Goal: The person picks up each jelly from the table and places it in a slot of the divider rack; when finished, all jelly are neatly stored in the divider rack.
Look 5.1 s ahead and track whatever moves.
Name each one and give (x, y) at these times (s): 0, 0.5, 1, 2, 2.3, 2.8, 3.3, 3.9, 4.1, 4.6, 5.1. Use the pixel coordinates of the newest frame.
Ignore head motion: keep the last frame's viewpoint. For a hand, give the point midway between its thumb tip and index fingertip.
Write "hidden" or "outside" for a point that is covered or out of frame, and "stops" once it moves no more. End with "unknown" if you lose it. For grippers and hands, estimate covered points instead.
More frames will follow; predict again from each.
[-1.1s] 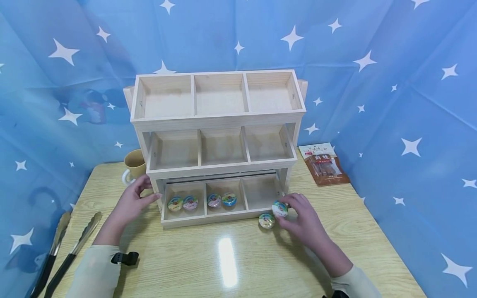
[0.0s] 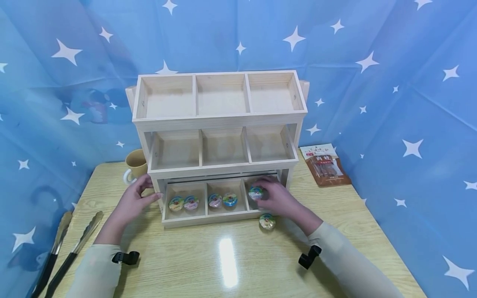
yellow jelly cup: (267, 221) (267, 221) (267, 221) (267, 221) (267, 221) (267, 221) (266, 222) (264, 227) (264, 229) (272, 208) (270, 196)
right hand: (260, 195) (257, 197) (257, 197) (263, 200) (270, 209) (276, 222) (272, 225) (268, 229) (269, 232) (277, 211) (276, 199)

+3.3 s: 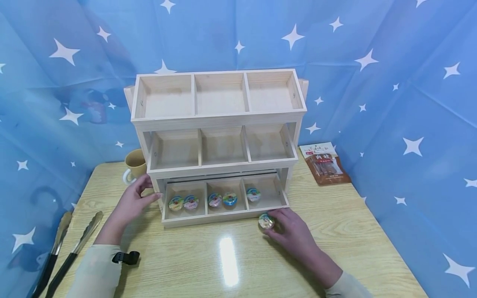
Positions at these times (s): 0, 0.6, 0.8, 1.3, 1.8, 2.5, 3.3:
yellow jelly cup: (266, 221) (264, 226) (264, 228) (272, 207) (270, 195) stops
right hand: (272, 224) (268, 228) (269, 231) (277, 210) (276, 198) stops

